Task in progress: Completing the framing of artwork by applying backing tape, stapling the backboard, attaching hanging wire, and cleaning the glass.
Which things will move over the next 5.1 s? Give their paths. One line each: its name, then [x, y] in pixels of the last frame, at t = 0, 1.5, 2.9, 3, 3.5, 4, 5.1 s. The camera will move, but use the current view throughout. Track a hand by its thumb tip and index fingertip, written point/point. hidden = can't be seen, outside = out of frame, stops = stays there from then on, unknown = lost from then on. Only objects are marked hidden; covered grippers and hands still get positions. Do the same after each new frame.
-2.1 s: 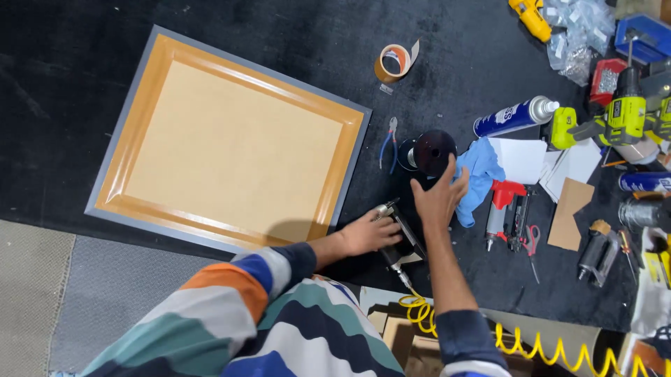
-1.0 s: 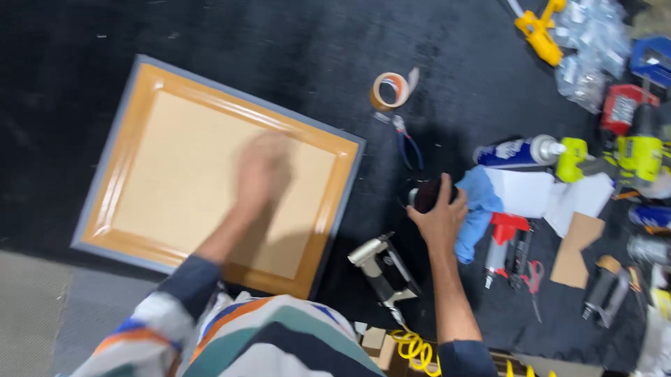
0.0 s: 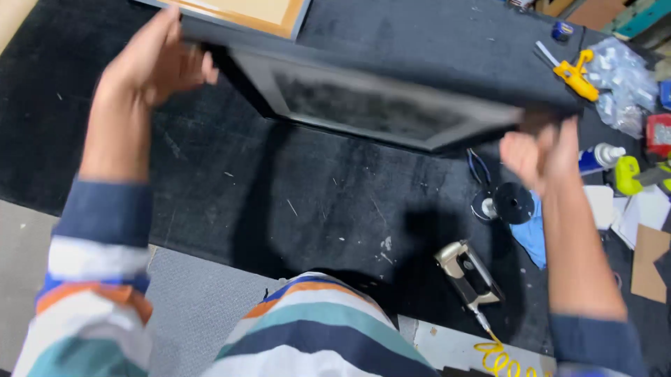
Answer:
gray picture frame with taped backing: [362, 99] [313, 170] stops
black wire spool: [505, 204] [499, 201] [562, 232] [545, 269] [527, 247] [478, 193] [466, 205]
silver hanging wire: hidden hidden [452, 236] [437, 237] [386, 237] [343, 222] [319, 180]
left hand: [185, 12]/[218, 33] [306, 217]/[304, 205] [383, 216]/[386, 218] [352, 205]/[356, 207] [270, 229]/[270, 228] [234, 233]/[232, 233] [218, 173]/[220, 171]
right hand: [577, 114]/[523, 117] [481, 210]/[516, 179] [621, 257]/[586, 210] [594, 289]/[557, 222] [584, 260]/[541, 208] [511, 191]/[479, 190] [230, 185]/[227, 176]

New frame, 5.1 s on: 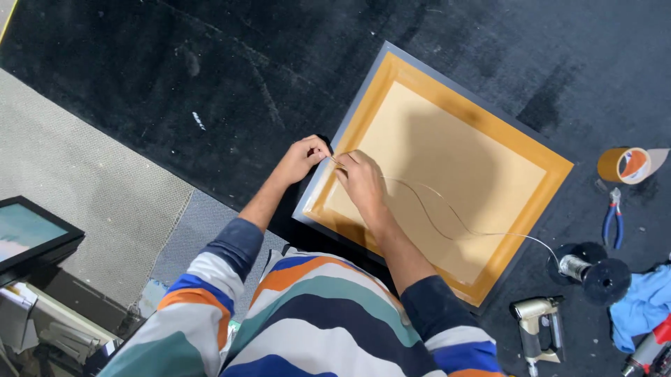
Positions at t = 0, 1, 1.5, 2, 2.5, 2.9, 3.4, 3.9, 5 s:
silver pneumatic staple gun: [539, 328] [539, 317] [517, 288] [367, 164] [362, 161] [357, 162] [357, 159] [391, 156] [366, 154]
silver hanging wire: [446, 204] [443, 197] [431, 191] [434, 200] [420, 180] [417, 178] [416, 179] [441, 206] [437, 192]
left hand: [327, 153]/[331, 153] [334, 190]/[335, 162] [340, 194]/[338, 163] [337, 193]/[334, 162] [334, 192]/[330, 168] [337, 190]/[329, 170] [335, 190]/[328, 166] [331, 189]/[335, 156] [335, 184]/[331, 149]
right hand: [336, 171]/[338, 162] [527, 327]/[549, 319] [500, 298]/[515, 308] [358, 177]/[373, 183] [344, 174]/[363, 178] [343, 175]/[360, 179] [344, 175]/[356, 179] [370, 164]/[383, 179] [358, 170]/[369, 174]

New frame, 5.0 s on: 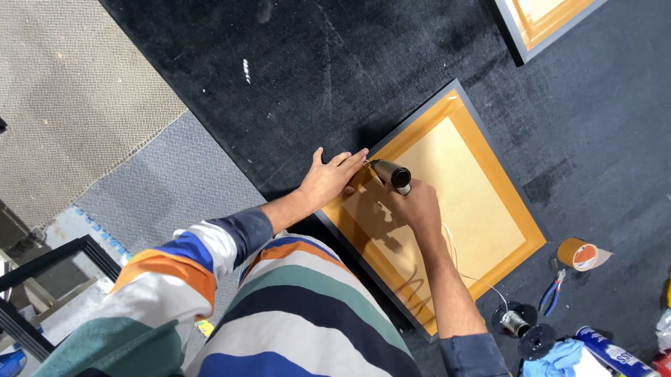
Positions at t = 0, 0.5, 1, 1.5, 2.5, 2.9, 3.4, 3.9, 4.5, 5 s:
silver pneumatic staple gun: [393, 176] [391, 174] [388, 175] [388, 173] [477, 372] outside outside outside [479, 376] [488, 333]
silver hanging wire: [449, 235] [448, 235] [445, 229] [445, 230] [409, 220] [424, 251] [433, 257] [435, 252] [430, 247] [423, 237]
left hand: [353, 192]/[365, 158] [352, 192]/[364, 157] [352, 191]/[362, 153] [352, 193]/[362, 153] [441, 285]/[439, 281] [450, 311]/[452, 311] [456, 340]/[476, 319] [451, 335]/[476, 318] stops
right hand: [392, 191]/[399, 198] [387, 189]/[394, 196] [383, 188]/[391, 198] [383, 191]/[390, 196] outside [463, 329]/[471, 322] [474, 318]/[470, 321] [474, 324]/[477, 320] outside [492, 354]/[492, 355]

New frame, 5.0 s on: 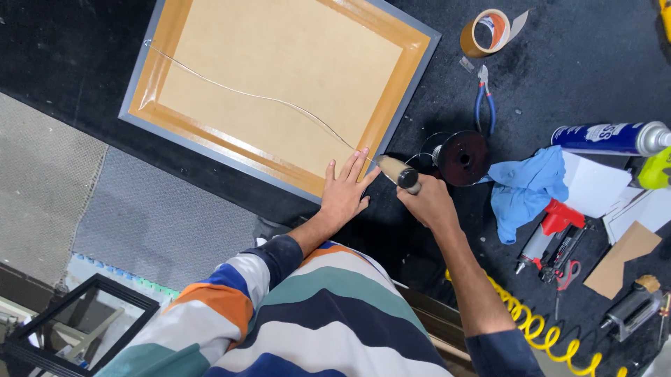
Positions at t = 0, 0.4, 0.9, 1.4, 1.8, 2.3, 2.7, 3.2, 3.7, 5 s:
silver pneumatic staple gun: [402, 176] [397, 174] [395, 176] [412, 194] [432, 224] [447, 237] [447, 237] [447, 237] [447, 237] [440, 236]
blue-handled wire cutters: [484, 98] [484, 98] [484, 98] [484, 98] [484, 98] [486, 86] [491, 155] [379, 191] [380, 190] [449, 139]
silver hanging wire: [267, 98] [266, 97] [266, 97] [264, 98] [265, 97] [279, 100] [280, 99] [281, 104] [279, 104] [270, 102]
left hand: [366, 200]/[380, 168] [366, 199]/[376, 172] [366, 199]/[376, 172] [350, 211]/[374, 176] [346, 211]/[365, 162] [350, 211]/[369, 162] [348, 209]/[379, 162] [347, 211]/[382, 169] [346, 211]/[382, 169] [365, 176]/[376, 148]
right hand: [401, 192]/[407, 195] [396, 186]/[400, 186] [397, 186]/[401, 189] [409, 210]/[416, 197] [435, 215]/[448, 204] [475, 113]/[491, 105] [454, 169]/[453, 176] [367, 201]/[361, 196] [369, 197]/[364, 196] [419, 243]/[437, 216]

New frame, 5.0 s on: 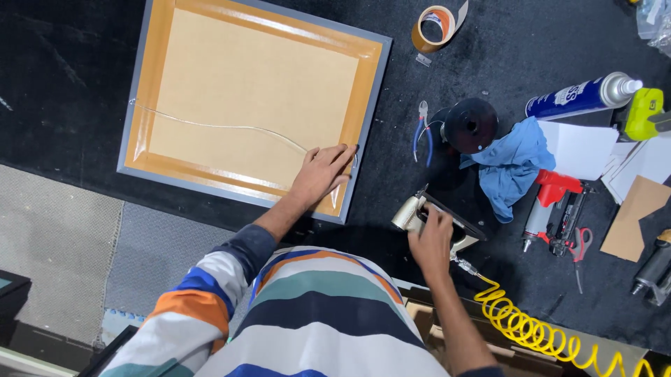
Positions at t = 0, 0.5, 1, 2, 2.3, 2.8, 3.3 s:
silver pneumatic staple gun: [432, 222] [413, 208] [377, 171] [376, 164] [376, 164] [375, 164] [384, 176]
left hand: [349, 179]/[355, 151] [358, 164]/[353, 157] [354, 157]/[350, 161] [355, 155]/[352, 157] [355, 153]/[352, 158] [353, 156]/[353, 159] [334, 162]/[339, 151]
right hand: [416, 234]/[428, 204] [414, 222]/[418, 209] [380, 184]/[386, 189] [379, 176]/[384, 185] [378, 175]/[384, 184] [377, 176]/[382, 182] [387, 193]/[393, 185]

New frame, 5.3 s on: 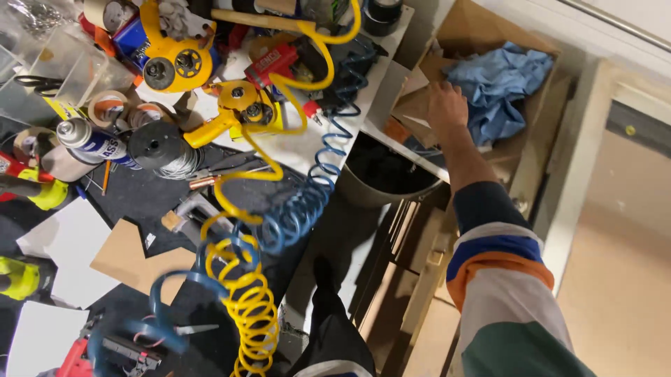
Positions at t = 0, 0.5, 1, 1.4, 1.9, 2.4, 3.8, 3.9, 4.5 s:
cardboard triangle: hidden hidden [438, 125] outside outside outside outside stops
right hand: [429, 108]/[435, 87] [444, 85]/[441, 83] [447, 143]/[448, 153] outside outside outside outside outside outside

